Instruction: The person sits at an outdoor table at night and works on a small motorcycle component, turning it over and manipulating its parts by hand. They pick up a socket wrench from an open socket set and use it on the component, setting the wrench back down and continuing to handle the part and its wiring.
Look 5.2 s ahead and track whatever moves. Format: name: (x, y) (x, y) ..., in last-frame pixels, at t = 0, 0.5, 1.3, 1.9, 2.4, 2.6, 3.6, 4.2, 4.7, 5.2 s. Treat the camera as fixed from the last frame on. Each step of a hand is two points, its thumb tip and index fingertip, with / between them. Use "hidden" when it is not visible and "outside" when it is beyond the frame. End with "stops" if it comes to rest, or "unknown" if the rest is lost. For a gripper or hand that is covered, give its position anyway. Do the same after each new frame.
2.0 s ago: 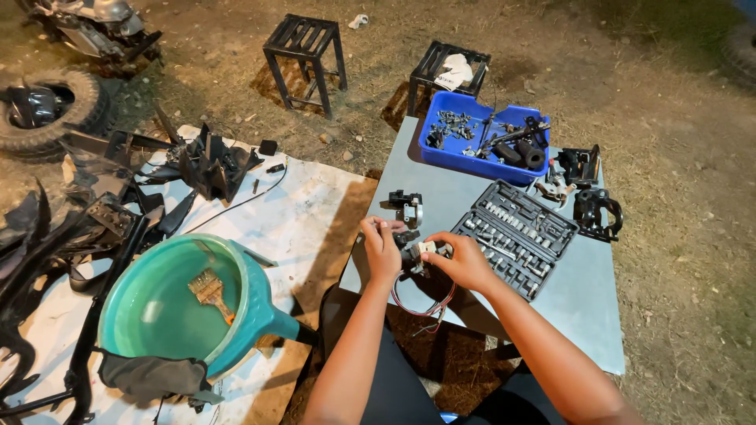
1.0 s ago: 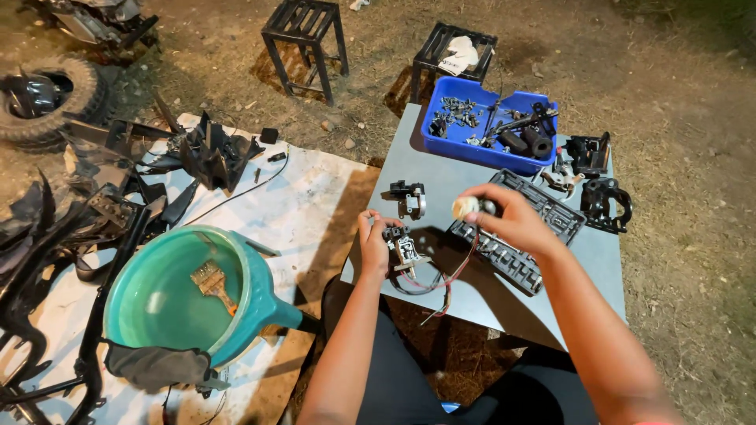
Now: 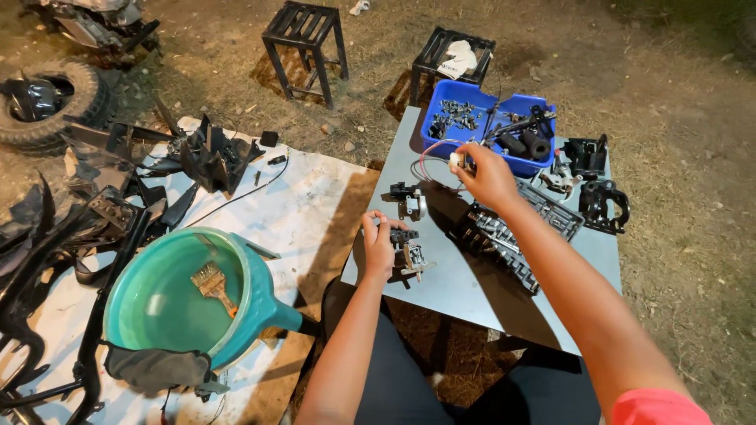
black and metal ignition lock assembly: (405, 251) (408, 250) (433, 249) (414, 251) (408, 246) (408, 244) (406, 241) (398, 240) stops
ratchet socket wrench with red and black handle: (470, 165) (507, 174) (460, 250) (469, 227) (436, 257) (434, 258) (438, 253) (451, 262) (450, 279) (435, 280)
left hand: (384, 215)/(384, 217) (386, 215)/(386, 216) (427, 213)/(426, 202) (388, 218)/(398, 220) (375, 215)/(398, 217) (372, 214)/(394, 220) (375, 215)/(393, 222) (357, 215)/(380, 218) stops
right hand: (451, 169)/(460, 152) (488, 168)/(500, 154) (440, 248)/(445, 234) (446, 227)/(448, 217) (412, 263)/(424, 247) (415, 262)/(424, 245) (423, 246)/(432, 247) (432, 251)/(436, 245) (421, 261)/(425, 259) (425, 254)/(419, 270)

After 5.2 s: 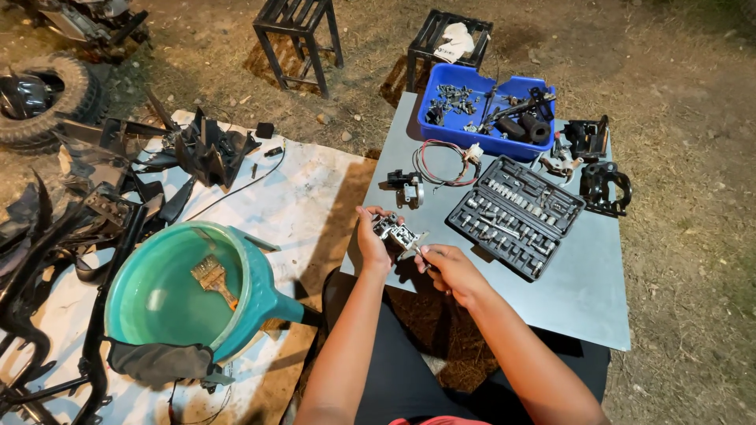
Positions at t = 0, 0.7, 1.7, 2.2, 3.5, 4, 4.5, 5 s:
ratchet socket wrench with red and black handle: (435, 273) (439, 283) (438, 278) (441, 262) (446, 269) (453, 251) (451, 253) (445, 252)
left hand: (356, 208)/(379, 214) (357, 208)/(379, 212) (383, 207)/(393, 210) (382, 209)/(389, 216) (387, 211)/(399, 214) (397, 214)/(403, 217) (405, 218)/(409, 220) (407, 222)/(409, 221)
right hand: (424, 247)/(419, 263) (429, 247)/(424, 261) (433, 240)/(429, 254) (428, 246)/(426, 263) (427, 254)/(433, 257) (428, 246)/(437, 243) (425, 241)/(428, 238) (423, 246)/(427, 242)

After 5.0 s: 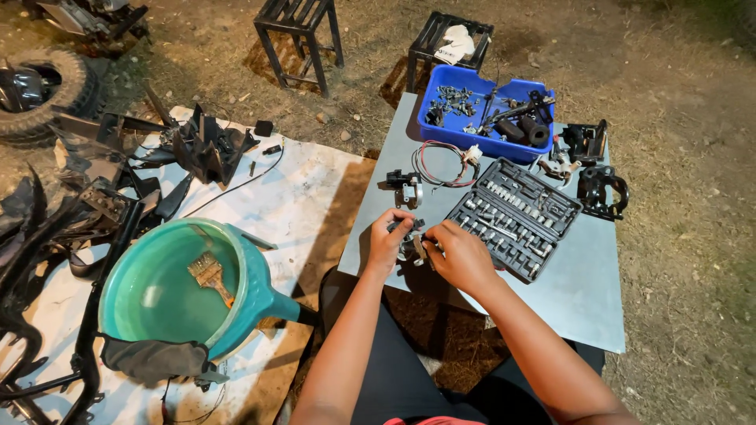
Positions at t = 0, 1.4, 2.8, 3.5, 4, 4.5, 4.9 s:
ratchet socket wrench with red and black handle: (449, 250) (445, 241) (455, 237) (478, 251) (471, 260) (458, 241) (461, 248)
left hand: (411, 220)/(412, 219) (407, 213)/(415, 213) (402, 211)/(415, 210) (384, 205)/(410, 209) (390, 207)/(414, 212) (402, 216)/(421, 220) (411, 223)/(421, 216)
right hand: (427, 244)/(431, 240) (428, 239)/(434, 236) (437, 237)/(442, 234) (505, 192)/(448, 214) (498, 201)/(439, 220) (431, 243)/(434, 236) (436, 249)/(438, 241)

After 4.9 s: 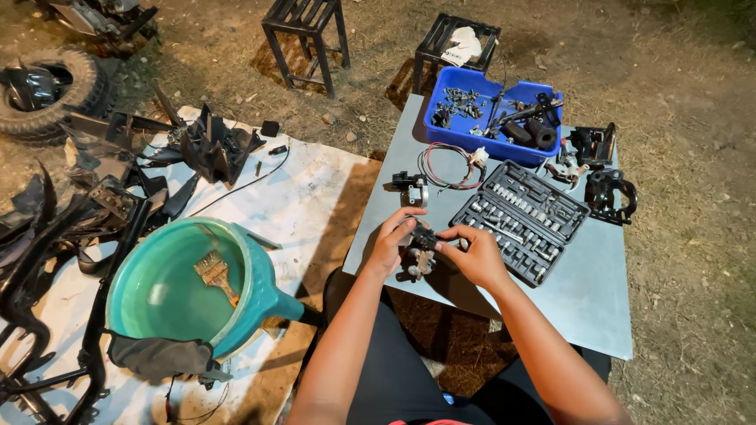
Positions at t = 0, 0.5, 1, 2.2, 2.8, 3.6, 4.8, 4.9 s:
black and metal ignition lock assembly: (418, 249) (424, 246) (427, 240) (420, 246) (429, 235) (433, 239) (427, 241) (427, 242)
ratchet socket wrench with red and black handle: (462, 246) (455, 246) (458, 246) (448, 253) (465, 247) (467, 253) (471, 269) (471, 269)
left hand: (413, 220)/(423, 213) (417, 221)/(429, 211) (410, 220)/(418, 194) (394, 212)/(403, 224) (427, 241)/(418, 207) (436, 253)/(417, 209) (440, 251)/(421, 220) (441, 250)/(423, 214)
right hand: (437, 246)/(439, 238) (429, 249)/(436, 229) (427, 253)/(438, 226) (424, 265)/(428, 236) (439, 254)/(450, 233) (441, 266)/(443, 228) (453, 249)/(447, 239) (452, 248)/(448, 239)

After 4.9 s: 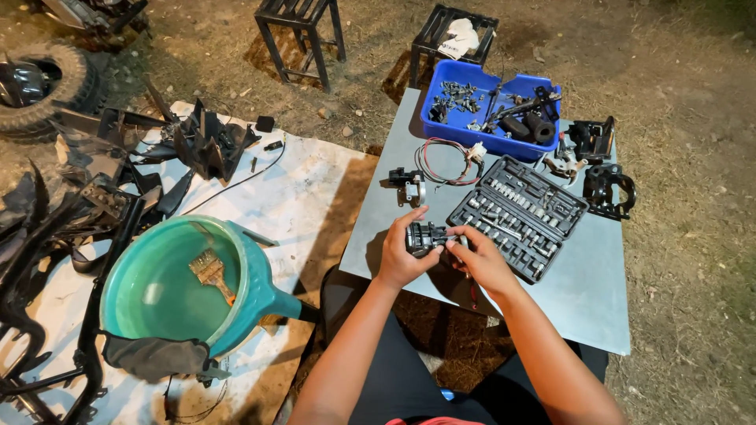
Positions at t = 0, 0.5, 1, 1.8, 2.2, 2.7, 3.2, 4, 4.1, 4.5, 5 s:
black and metal ignition lock assembly: (424, 238) (430, 236) (431, 233) (433, 215) stops
ratchet socket wrench with red and black handle: (469, 266) (475, 265) (477, 253) (476, 216) (471, 217) (484, 237) (467, 225) (470, 207) (469, 208) (466, 214) (475, 218)
left hand: (439, 247)/(420, 211) (441, 249)/(423, 211) (446, 251)/(419, 202) (446, 228)/(428, 198) (441, 230)/(429, 201) (440, 230)/(430, 200) (442, 229)/(432, 201) (438, 233)/(435, 203) (438, 234)/(436, 202) stops
right hand: (450, 244)/(445, 236) (474, 238)/(460, 230) (469, 233)/(467, 227) (471, 208)/(466, 207) (461, 213)/(461, 208) (455, 214)/(459, 206) (452, 215)/(461, 215) (453, 220)/(461, 213) (454, 221)/(458, 214) (454, 222)/(451, 210) (461, 228)/(457, 206)

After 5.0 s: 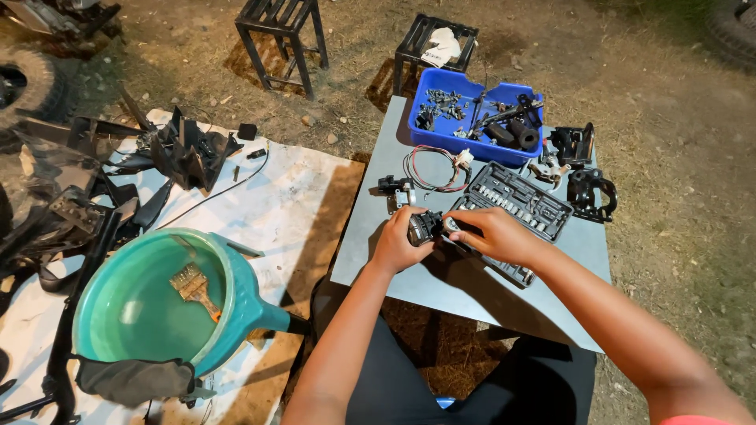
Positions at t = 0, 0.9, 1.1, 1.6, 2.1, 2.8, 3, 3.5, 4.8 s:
ratchet socket wrench with red and black handle: (465, 228) (468, 227) (467, 227) (462, 229) (461, 231) (459, 230) (462, 232) (459, 235) (470, 248)
right hand: (452, 238)/(447, 216) (455, 237)/(453, 215) (461, 239)/(453, 217) (465, 236)/(452, 224) (466, 230)/(449, 220) (467, 228)/(448, 220) (468, 238)/(457, 225) (466, 234)/(451, 225) (452, 248)/(461, 241)

